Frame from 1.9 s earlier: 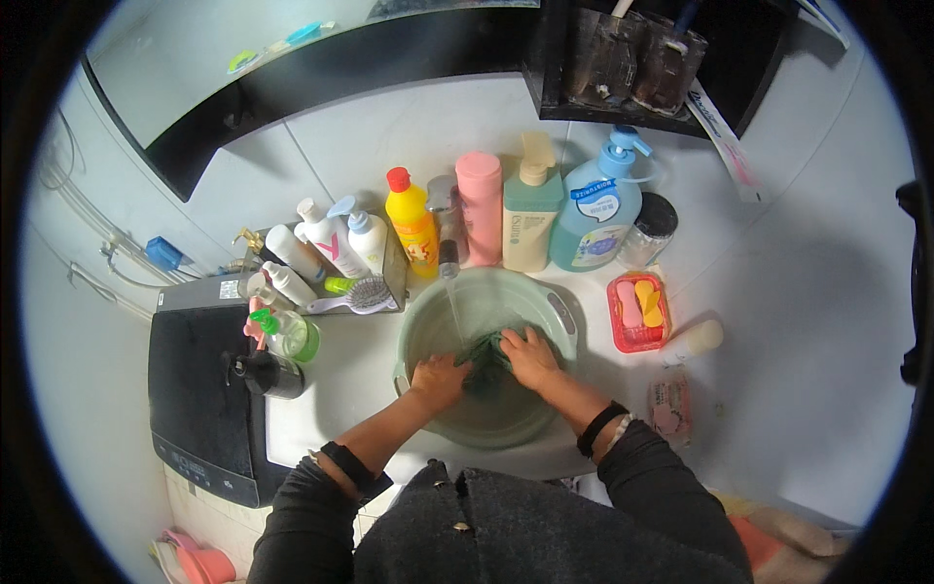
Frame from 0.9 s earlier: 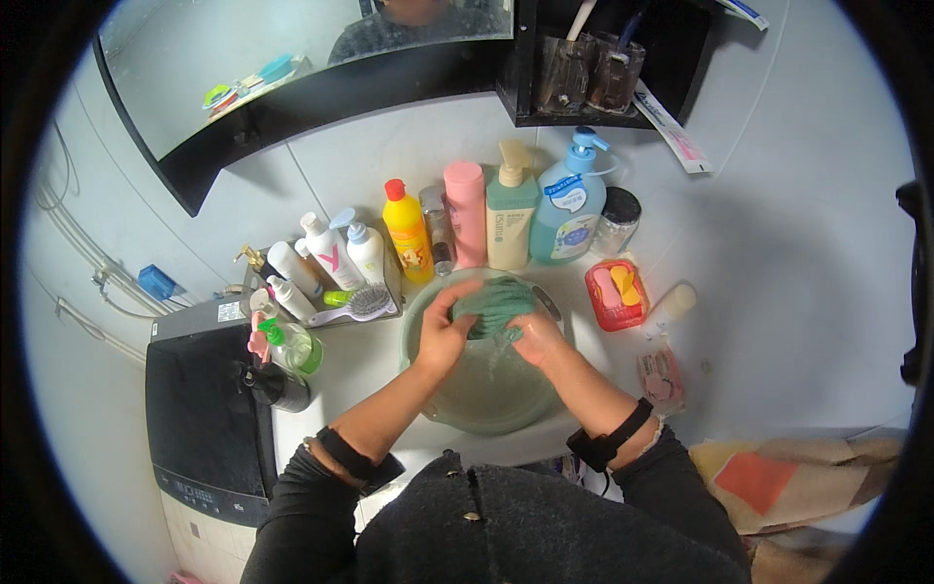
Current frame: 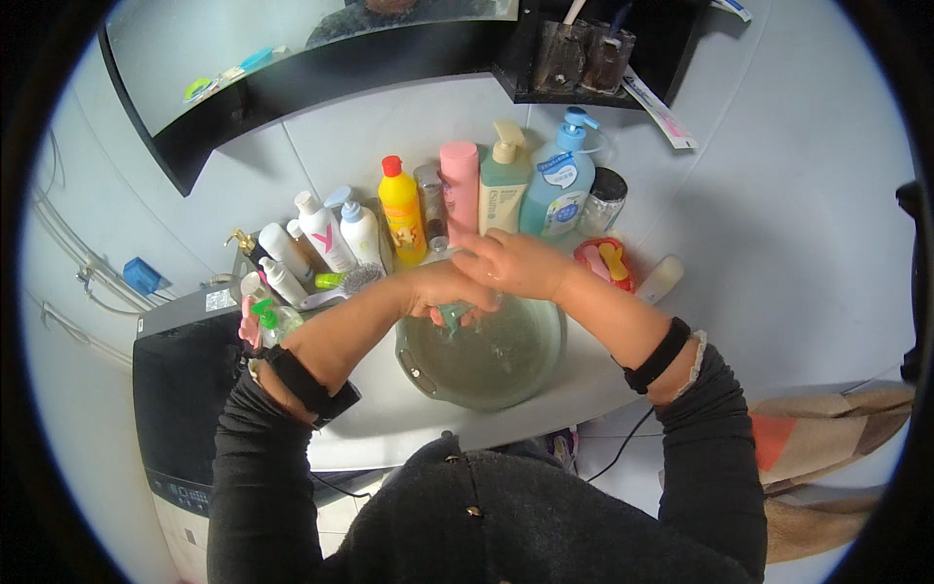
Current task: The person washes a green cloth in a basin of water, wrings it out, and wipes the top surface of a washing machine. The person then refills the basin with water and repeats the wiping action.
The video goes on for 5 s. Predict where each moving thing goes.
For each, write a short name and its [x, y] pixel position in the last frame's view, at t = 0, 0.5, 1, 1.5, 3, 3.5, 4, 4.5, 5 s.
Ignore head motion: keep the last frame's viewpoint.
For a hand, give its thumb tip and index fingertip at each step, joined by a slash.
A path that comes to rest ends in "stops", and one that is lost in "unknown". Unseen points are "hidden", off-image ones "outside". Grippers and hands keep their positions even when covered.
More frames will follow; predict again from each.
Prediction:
green cloth: [455, 310] [479, 301] [420, 351] [469, 379] [366, 406] [350, 397] [340, 405] [332, 392] [370, 402]
pale green plastic basin: [480, 333] [480, 333] [484, 328] [511, 334] [509, 321] [509, 321] [509, 321] [509, 321] [520, 314]
left hand: [492, 312]/[490, 306] [464, 298]/[476, 282] [429, 376]/[426, 356] [479, 401]/[487, 391] [380, 425]/[371, 387] [366, 418]/[358, 378] [354, 418]/[352, 391] [350, 405]/[350, 388] [377, 418]/[369, 396]
right hand: [480, 274]/[460, 258] [461, 323]/[475, 320] [550, 345]/[563, 333] [570, 266]/[568, 249] [487, 285]/[469, 280] [483, 293]/[472, 288] [391, 247]/[342, 261] [389, 298]/[360, 321] [449, 378]/[461, 374]

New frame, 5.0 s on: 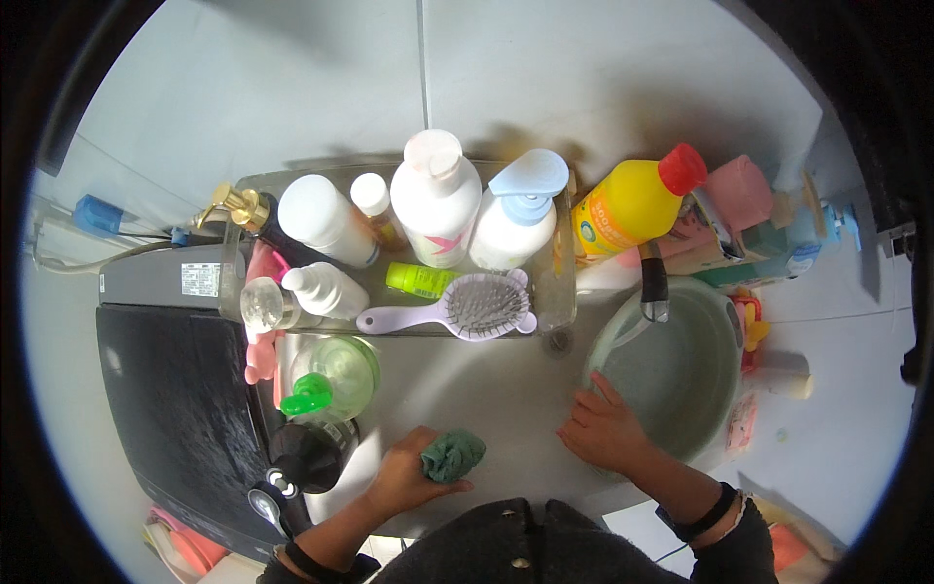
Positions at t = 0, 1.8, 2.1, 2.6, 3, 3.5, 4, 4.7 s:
green cloth: [452, 456] [427, 464] [429, 467] [449, 468] [509, 435] [530, 428] [497, 415] [489, 427]
pale green plastic basin: [663, 374] [637, 376] stops
left hand: [465, 483]/[449, 444] [451, 493]/[449, 445] [449, 494]/[448, 445] [469, 499]/[474, 446] [520, 461]/[528, 412] [539, 461]/[536, 426] [505, 445]/[506, 409] [502, 457]/[497, 407]
right hand: [562, 435]/[575, 430] [574, 476]/[601, 469] [580, 482]/[606, 473] [545, 470]/[567, 463] [595, 395]/[581, 390] [594, 327]/[571, 319] [584, 330]/[568, 323] [751, 413]/[710, 466]

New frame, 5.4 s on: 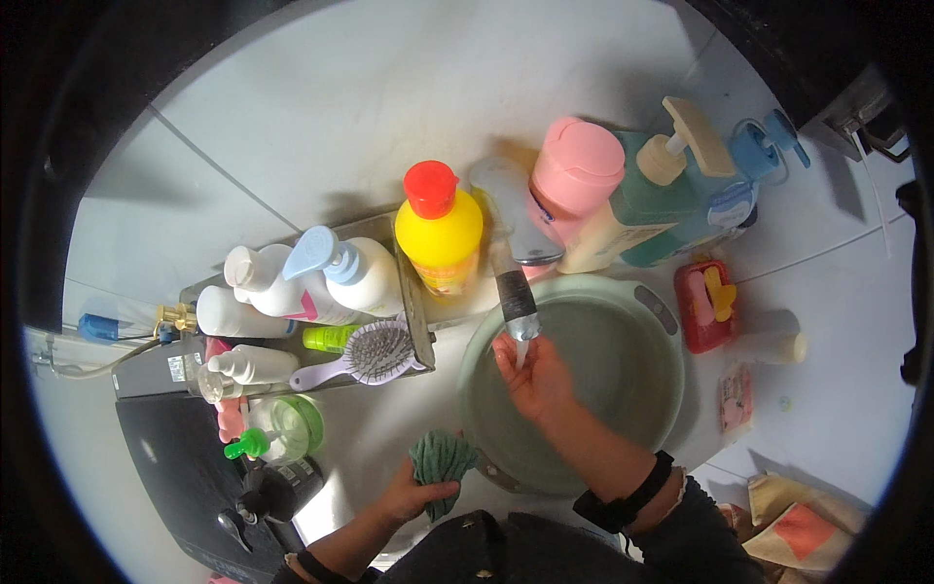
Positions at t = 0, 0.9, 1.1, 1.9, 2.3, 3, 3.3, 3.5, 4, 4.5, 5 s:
green cloth: [441, 461] [441, 475] [451, 478] [490, 478] [466, 468] [482, 474] [488, 482] [438, 486] [360, 501] [355, 491] [358, 486]
pale green plastic basin: [572, 384] [572, 384] [572, 384] [587, 379] [581, 381] [585, 366] [601, 373] [604, 373] [618, 387] [627, 396] [629, 402]
left hand: [456, 487]/[454, 438] [453, 504]/[450, 448] [462, 504]/[461, 456] [498, 508]/[476, 425] [475, 498]/[468, 423] [490, 506]/[492, 461] [491, 517]/[504, 457] [448, 519]/[455, 458] [376, 524]/[376, 474] [371, 512]/[370, 463] [374, 507]/[377, 463]
right hand: [537, 333]/[513, 338] [579, 462]/[512, 466] [557, 455]/[539, 420] [656, 408]/[690, 371] [672, 332]/[671, 325] [663, 375]/[686, 359] [684, 371]/[695, 360] [686, 368]/[694, 356] [689, 367]/[694, 354] [697, 368]/[702, 358] [699, 373]/[700, 361]

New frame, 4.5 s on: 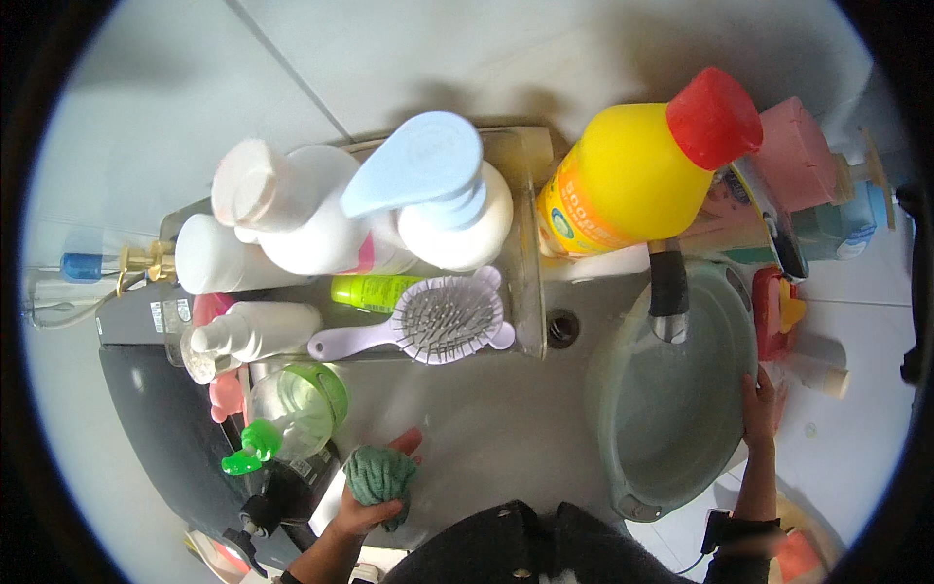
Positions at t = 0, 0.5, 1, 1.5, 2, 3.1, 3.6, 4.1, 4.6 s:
green cloth: [379, 477] [382, 473] [390, 469] [389, 477] [383, 491] [384, 484] [389, 470] [530, 393] [456, 377]
pale green plastic basin: [673, 387] [673, 393] [658, 371] [667, 388] [667, 388] [667, 388] [667, 388] [642, 343] [611, 379]
left hand: [400, 506]/[398, 442] [403, 500]/[406, 442] [410, 504]/[406, 446] [411, 535]/[402, 475] [399, 550]/[391, 492] [399, 543]/[388, 478] [408, 527]/[399, 473] [551, 453]/[555, 414] [493, 453]/[488, 412]
right hand: [745, 374]/[748, 363] [745, 379]/[745, 366] [735, 382]/[741, 365] [681, 336]/[638, 329] [621, 287]/[587, 288] [609, 304]/[591, 287] [526, 434]/[513, 401] [721, 367]/[745, 347] [654, 421]/[665, 397]

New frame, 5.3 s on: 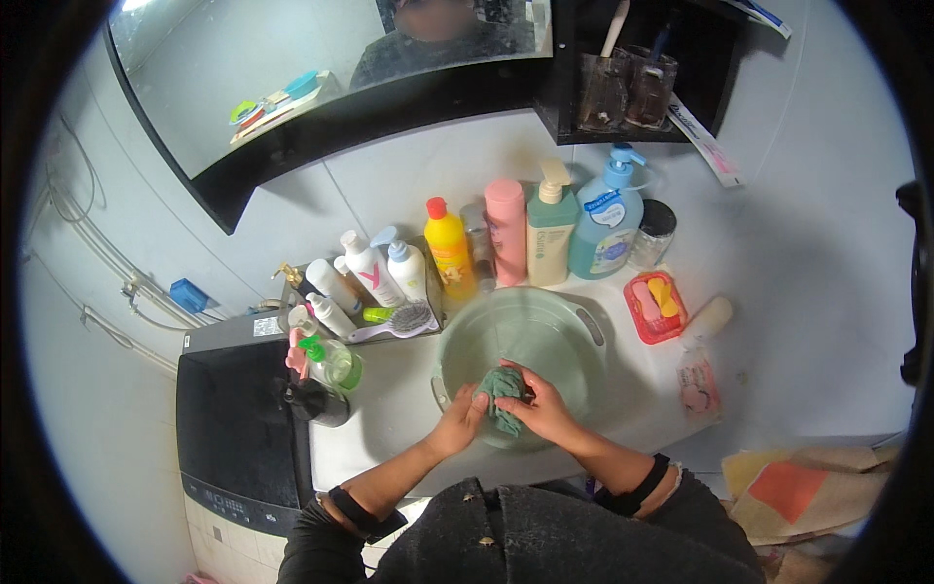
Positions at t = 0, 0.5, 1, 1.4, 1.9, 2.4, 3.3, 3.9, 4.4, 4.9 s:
green cloth: [504, 394] [498, 364] [498, 364] [498, 364] [498, 364] [498, 364] [498, 364] [498, 364] [516, 360] [514, 366]
plain tan towel: [810, 573] [810, 573] [810, 573] hidden [842, 455] hidden hidden hidden hidden hidden
left hand: [484, 398]/[488, 389] [435, 404]/[443, 353] [514, 432]/[533, 400] [600, 516]/[627, 486] [592, 525]/[597, 489] outside/[781, 555] [773, 570]/[784, 575] [514, 438]/[515, 425] [495, 388]/[491, 388] [439, 339]/[445, 335]
right hand: [499, 402]/[501, 365] [545, 407]/[550, 367] outside unknown

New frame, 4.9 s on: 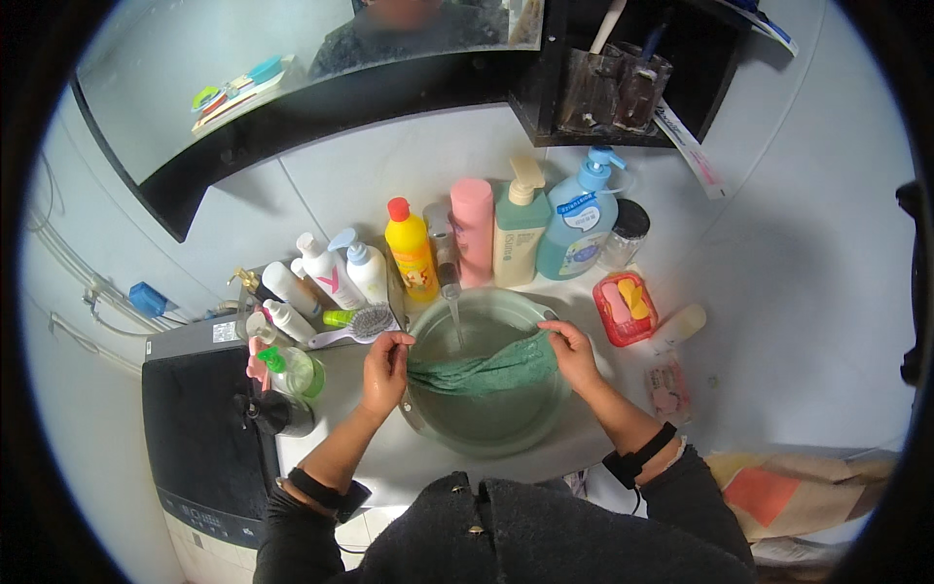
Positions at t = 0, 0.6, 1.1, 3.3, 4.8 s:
left hand: [403, 346]/[408, 341] [470, 411]/[472, 373] [457, 397]/[460, 368] [465, 367]/[468, 369] [467, 382]/[462, 368]
right hand: [551, 336]/[540, 328] [509, 417]/[489, 372] [503, 391]/[496, 360] [466, 346]/[475, 339] [511, 372]/[504, 347]

